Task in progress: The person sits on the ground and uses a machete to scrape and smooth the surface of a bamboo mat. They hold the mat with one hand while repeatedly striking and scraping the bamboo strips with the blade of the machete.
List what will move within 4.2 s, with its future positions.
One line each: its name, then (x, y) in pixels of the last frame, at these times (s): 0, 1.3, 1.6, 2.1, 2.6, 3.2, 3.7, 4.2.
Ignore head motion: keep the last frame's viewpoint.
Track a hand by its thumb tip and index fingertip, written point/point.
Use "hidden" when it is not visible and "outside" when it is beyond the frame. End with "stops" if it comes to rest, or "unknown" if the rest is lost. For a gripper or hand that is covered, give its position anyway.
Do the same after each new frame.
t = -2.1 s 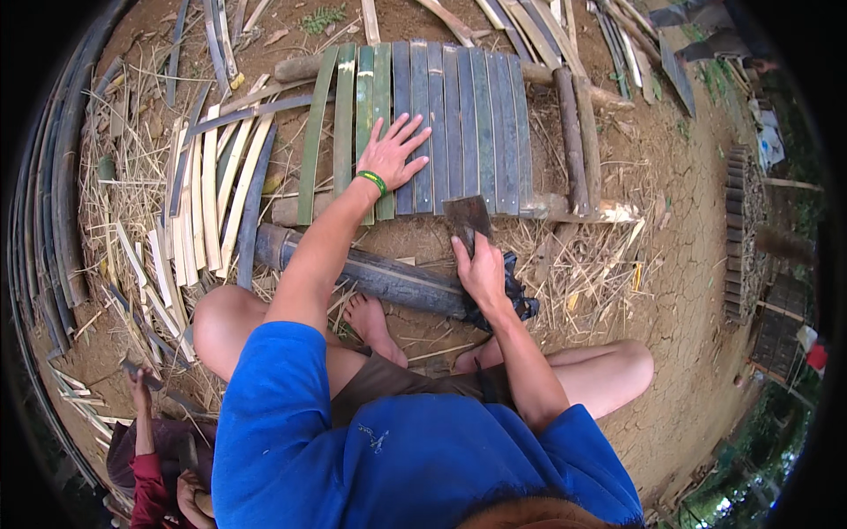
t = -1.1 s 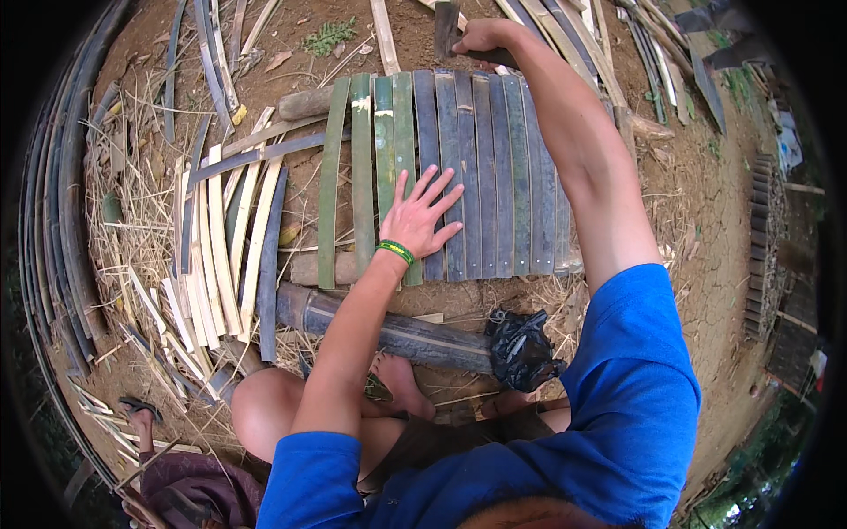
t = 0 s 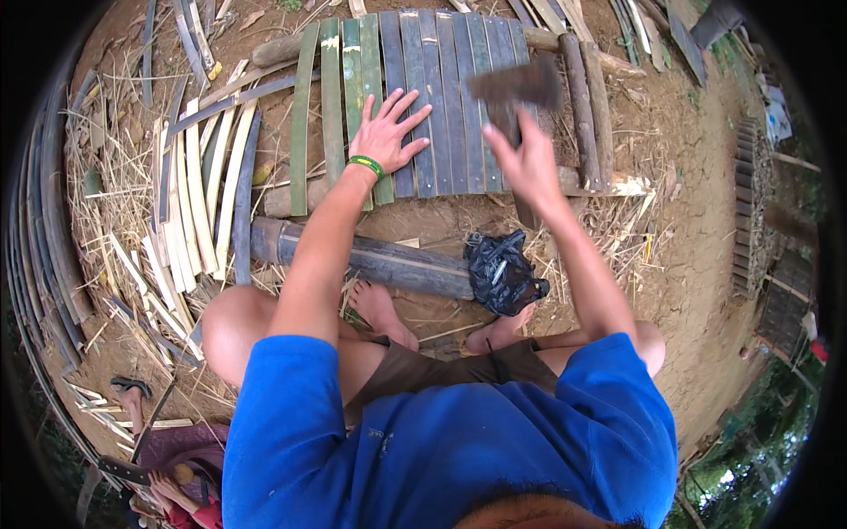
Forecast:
hatchet with wooden handle: (512, 116) (481, 209) (464, 198) (479, 196) (456, 202) (485, 208) (435, 159) (441, 166)
right hand: (483, 127)/(499, 113) (457, 212)/(470, 200) (454, 208)/(468, 196) (456, 202)/(468, 186) (451, 214)/(464, 199) (457, 208)/(468, 193) (434, 173)/(460, 167) (447, 182)/(464, 166)

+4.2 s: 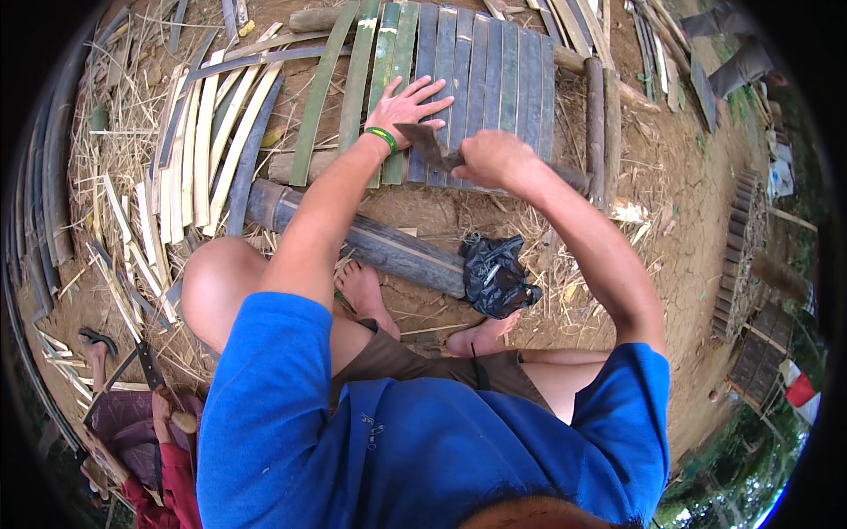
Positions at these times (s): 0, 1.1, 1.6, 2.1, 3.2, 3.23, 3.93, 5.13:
hatchet with wooden handle: (457, 159) (460, 169) (470, 175) (468, 200) (662, 272) (663, 272) (539, 210) (582, 97)
left hand: (442, 123)/(454, 98) (442, 123)/(454, 100) (447, 126)/(459, 101) (443, 125)/(453, 101) (492, 269)/(481, 269) (492, 270)/(481, 268) (504, 192)/(503, 188) (487, 16)/(481, 10)
right hand: (460, 175)/(478, 163) (451, 181)/(469, 170) (464, 188)/(481, 180) (455, 200)/(471, 192) (668, 246)/(651, 256) (668, 245)/(651, 254) (511, 204)/(517, 195) (558, 79)/(562, 90)

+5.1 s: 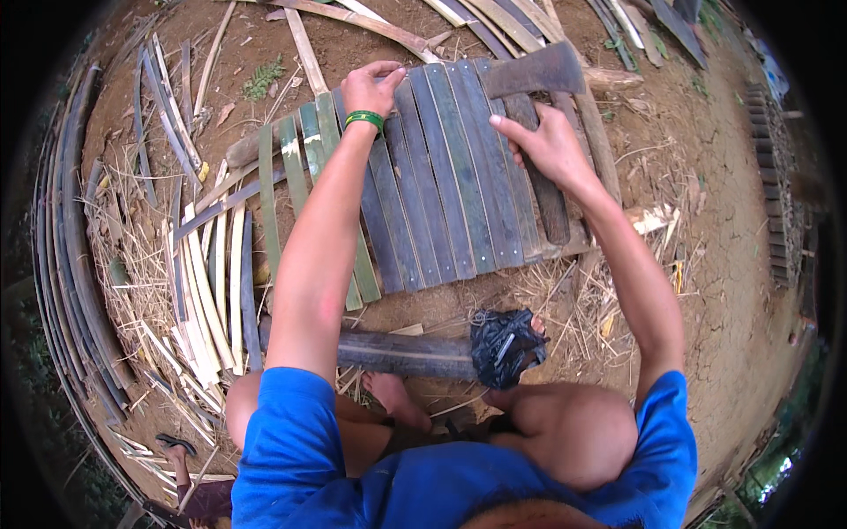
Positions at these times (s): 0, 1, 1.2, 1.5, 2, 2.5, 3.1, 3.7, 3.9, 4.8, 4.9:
hatchet with wooden handle: (531, 126) (474, 87) (468, 86) (464, 79) (444, 61) (440, 74) (486, 71) (455, 69) (449, 66) stops
left hand: (399, 69)/(392, 65) (412, 72)/(408, 67) (414, 74)/(412, 68) (416, 79)/(413, 74) (417, 81)/(415, 77) (419, 80)/(417, 76) (452, 160)/(418, 124) (454, 163)/(423, 130) unknown
right hand: (490, 121)/(507, 126) (452, 87)/(467, 77) (449, 84)/(463, 74) (447, 87)/(464, 76) (433, 72)/(451, 70) (437, 86)/(454, 77) (468, 77)/(479, 68) (437, 85)/(449, 69) (437, 87)/(450, 71) (443, 92)/(456, 90) (443, 91)/(456, 88)

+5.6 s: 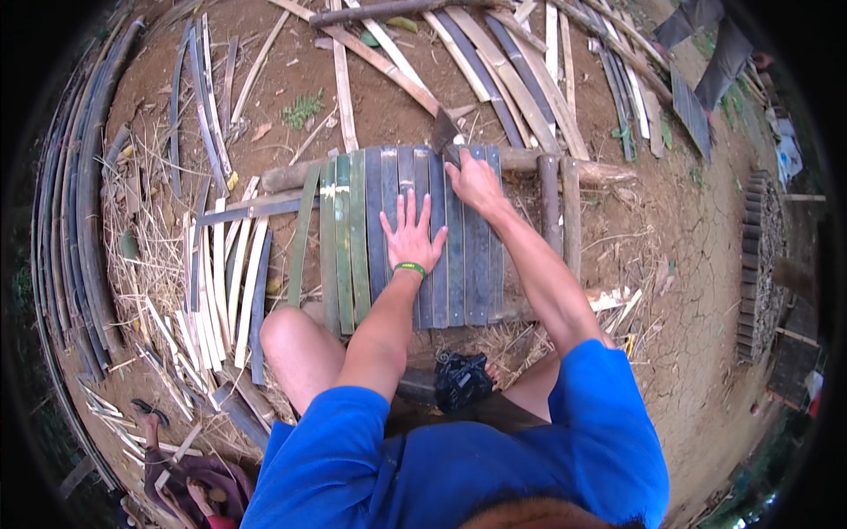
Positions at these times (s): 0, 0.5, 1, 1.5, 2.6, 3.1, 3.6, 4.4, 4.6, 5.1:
hatchet with wooden handle: (451, 149) (552, 211) (568, 211) (578, 218) (553, 240) (565, 246) (542, 242) (453, 156) stops
left hand: (443, 224)/(425, 191) (462, 324)/(457, 311) (462, 376)/(458, 378) (453, 355)/(455, 352) (400, 159)/(400, 157) (408, 140)/(405, 137) (413, 146)/(410, 141) (421, 151)/(419, 144) stops
right hand: (451, 164)/(464, 157) (541, 184)/(536, 188) (560, 186)/(553, 192) (575, 196)/(567, 204) (537, 221)/(532, 228) (554, 225)/(548, 231) (525, 226)/(521, 230) (437, 163)/(454, 154) stops

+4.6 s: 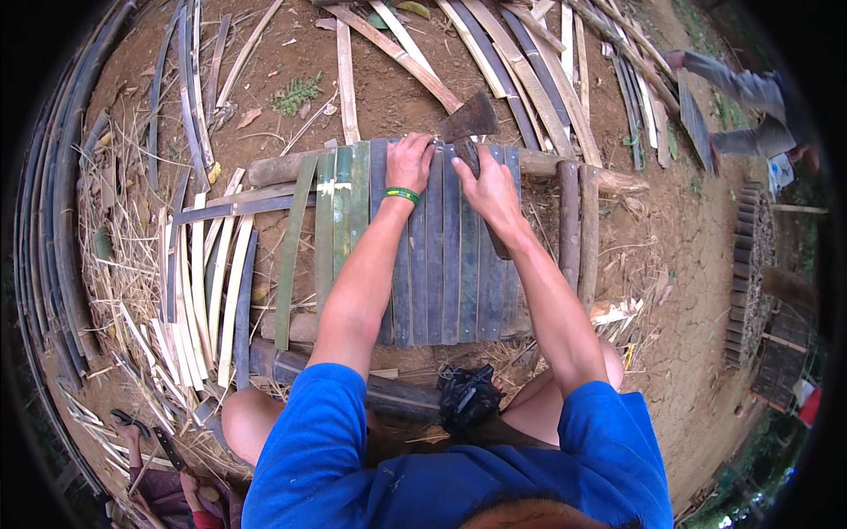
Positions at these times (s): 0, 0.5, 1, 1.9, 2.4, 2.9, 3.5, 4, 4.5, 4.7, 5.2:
hatchet with wooden handle: (474, 155) (469, 155) (463, 155) (480, 171) (465, 149) (477, 148) (455, 128) (463, 164) (463, 147) (471, 146) (601, 350)
left hand: (433, 146)/(431, 139) (435, 147)/(432, 141) (430, 149)/(427, 142) (434, 207)/(426, 174) (435, 208)/(432, 176) (430, 211)/(427, 180) (428, 212)/(425, 181) unknown
right hand: (458, 160)/(474, 149) (456, 164)/(473, 152) (449, 167)/(466, 156) (467, 176)/(483, 170) (455, 162)/(472, 155) (454, 160)/(469, 150) (448, 148)/(461, 138) (457, 175)/(470, 163) (446, 154)/(462, 148) (454, 150)/(472, 148) (589, 341)/(580, 337)

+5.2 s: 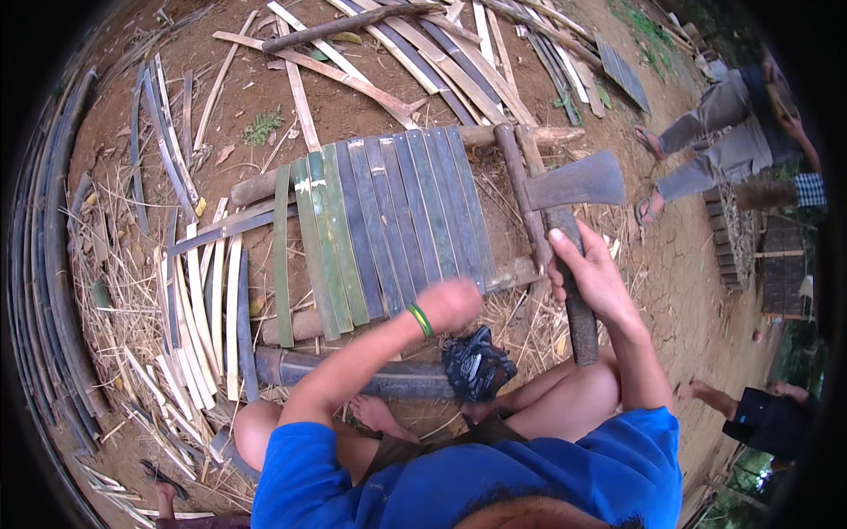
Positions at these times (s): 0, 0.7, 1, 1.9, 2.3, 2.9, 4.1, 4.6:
hatchet with wooden handle: (569, 238) (581, 267) (590, 272) (583, 256) (540, 212) (498, 178) (408, 136) (417, 144)
left hand: (475, 309)/(468, 301) (469, 363)/(468, 352) (476, 355)/(471, 352) (445, 212)/(445, 209) (366, 139)/(361, 136) (366, 144)/(362, 142) (374, 147)/(372, 144) (394, 199)/(372, 174)
right hand: (552, 231)/(547, 237) (572, 257)/(562, 258) (584, 243)/(572, 246) (570, 232)/(562, 242) (521, 204)/(520, 211) (478, 176)/(477, 184) (397, 143)/(413, 138) (404, 148)/(418, 144)

